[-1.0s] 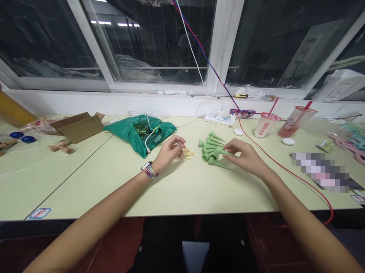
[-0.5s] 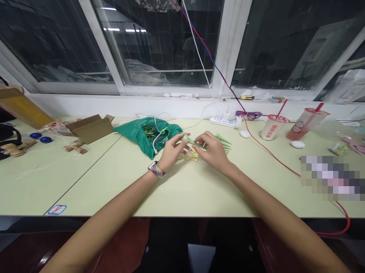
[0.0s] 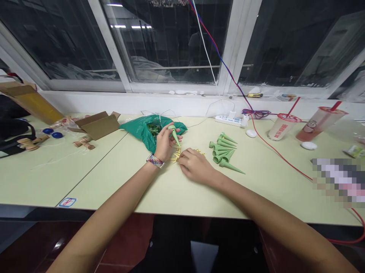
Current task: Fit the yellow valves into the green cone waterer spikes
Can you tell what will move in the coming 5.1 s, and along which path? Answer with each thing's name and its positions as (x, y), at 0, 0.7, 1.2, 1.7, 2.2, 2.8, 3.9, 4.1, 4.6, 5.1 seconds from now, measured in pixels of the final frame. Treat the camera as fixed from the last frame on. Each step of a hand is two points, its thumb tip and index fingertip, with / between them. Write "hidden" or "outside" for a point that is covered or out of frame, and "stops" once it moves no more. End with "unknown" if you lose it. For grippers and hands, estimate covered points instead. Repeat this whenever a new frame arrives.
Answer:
green cone waterer spike: (175, 136) (182, 135) (181, 142) (191, 146) (194, 147) (195, 147) (197, 149) stops
small yellow valve: hidden hidden (191, 159) (197, 147) (198, 143) (199, 144) (201, 145) (200, 146) (201, 147) (201, 144)
left hand: (173, 129)/(174, 123) (183, 127)/(187, 126) (186, 134)/(189, 132) (194, 139)/(197, 136) (197, 141)/(200, 134) (196, 142)/(199, 133) (198, 145)/(198, 139) (199, 146)/(197, 140) (199, 149)/(198, 141) (199, 145)/(198, 139)
right hand: (181, 165)/(179, 166) (184, 173)/(177, 177) (194, 162)/(192, 161) (199, 148)/(195, 147) (202, 144)/(199, 144) (201, 146)/(200, 144) (202, 145)/(200, 144) (202, 145)/(200, 145) (201, 148)/(202, 148) (201, 145)/(203, 145)

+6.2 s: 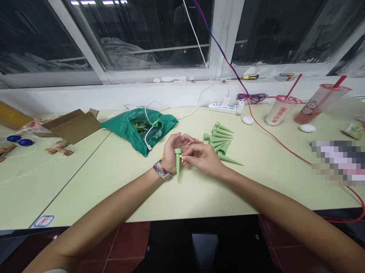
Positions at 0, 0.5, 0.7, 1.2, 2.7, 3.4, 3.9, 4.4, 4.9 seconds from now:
green cone waterer spike: (178, 162) (191, 142) (187, 140) (182, 136) (187, 141) stops
small yellow valve: (182, 156) (194, 137) (192, 135) (186, 131) (191, 136) stops
left hand: (182, 130)/(192, 142) (190, 134)/(194, 132) (189, 135)/(190, 130) (183, 130)/(183, 126) (188, 136)/(190, 131) stops
right hand: (182, 158)/(184, 159) (194, 139)/(196, 139) (196, 137)/(196, 133) (196, 154)/(197, 155) (200, 140)/(201, 139) (198, 135)/(201, 147) (196, 139)/(196, 140) stops

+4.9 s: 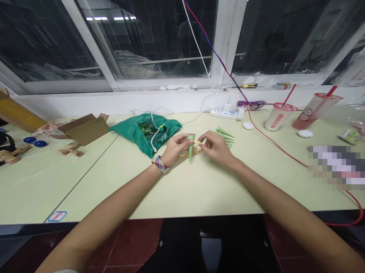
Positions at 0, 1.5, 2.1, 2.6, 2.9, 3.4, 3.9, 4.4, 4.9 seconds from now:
left hand: (193, 141)/(195, 136) (195, 141)/(195, 142) (196, 141)/(193, 141) (196, 141)/(193, 142) (200, 149)/(196, 139) (200, 145)/(197, 139) (204, 146)/(196, 144) stops
right hand: (200, 144)/(200, 143) (199, 145)/(200, 148) (201, 142)/(203, 148) (202, 141)/(205, 148) (201, 137)/(209, 147) (201, 139)/(205, 148) (199, 139)/(201, 152) (200, 142)/(202, 148) (199, 140)/(210, 146)

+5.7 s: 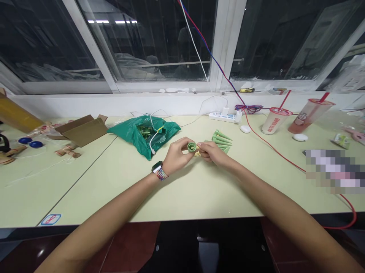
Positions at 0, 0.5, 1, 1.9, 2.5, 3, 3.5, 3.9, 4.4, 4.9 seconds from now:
green cone waterer spike: (192, 147) (192, 150) (192, 147) (192, 147) (193, 142) (195, 145) (194, 144) (193, 144) (193, 145) (204, 136)
small yellow valve: (198, 147) (197, 147) (197, 145) (197, 145) (199, 141) (199, 141) (199, 142) (198, 143) (199, 138) hidden
right hand: (196, 142)/(206, 151) (197, 148)/(201, 153) (197, 143)/(206, 149) (197, 145)/(202, 152) (198, 138)/(204, 147) (200, 140)/(203, 147) (198, 141)/(204, 148) (198, 142)/(203, 149) (199, 136)/(202, 144) (206, 131)/(206, 131)

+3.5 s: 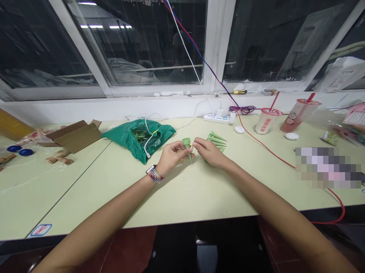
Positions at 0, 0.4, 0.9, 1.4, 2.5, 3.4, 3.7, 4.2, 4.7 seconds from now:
green cone waterer spike: (188, 146) (186, 147) (187, 148) (197, 139) (224, 131) (218, 133) stops
left hand: (195, 149)/(186, 153) (195, 151)/(186, 153) (193, 148)/(191, 148) (198, 152)/(197, 148) (190, 149)/(191, 149) (174, 140)/(176, 141) (172, 146)/(175, 148) (167, 165)/(169, 163) (169, 169)/(170, 168)
right hand: (192, 143)/(198, 150) (192, 144)/(198, 151) (193, 139)/(196, 146) (200, 133)/(200, 133) (227, 136)/(226, 131) (224, 134)/(222, 131) (200, 150)/(196, 152) (195, 154)/(192, 156) (211, 154)/(212, 156)

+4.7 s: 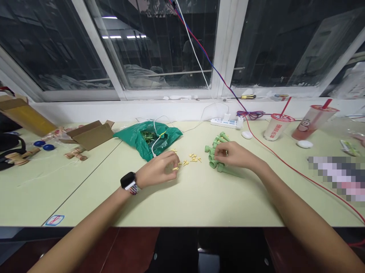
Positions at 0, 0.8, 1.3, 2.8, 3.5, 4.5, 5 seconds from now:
green cone waterer spike: (224, 168) (217, 164) (204, 149) (189, 169) (191, 173) (192, 152) (189, 150)
small yellow valve: (176, 168) (201, 148) (199, 143) (193, 160) (193, 166) (197, 147) (193, 146)
left hand: (175, 171)/(176, 170) (204, 152)/(203, 149) (201, 146)/(200, 144) (189, 149)/(191, 157) (189, 151)/(193, 160) (197, 147)/(196, 143) (194, 147)/(193, 141)
right hand: (217, 158)/(219, 160) (219, 168)/(214, 157) (201, 151)/(199, 145) (193, 162)/(194, 162) (192, 168)/(194, 169) (203, 149)/(203, 150) (205, 159)/(199, 162)

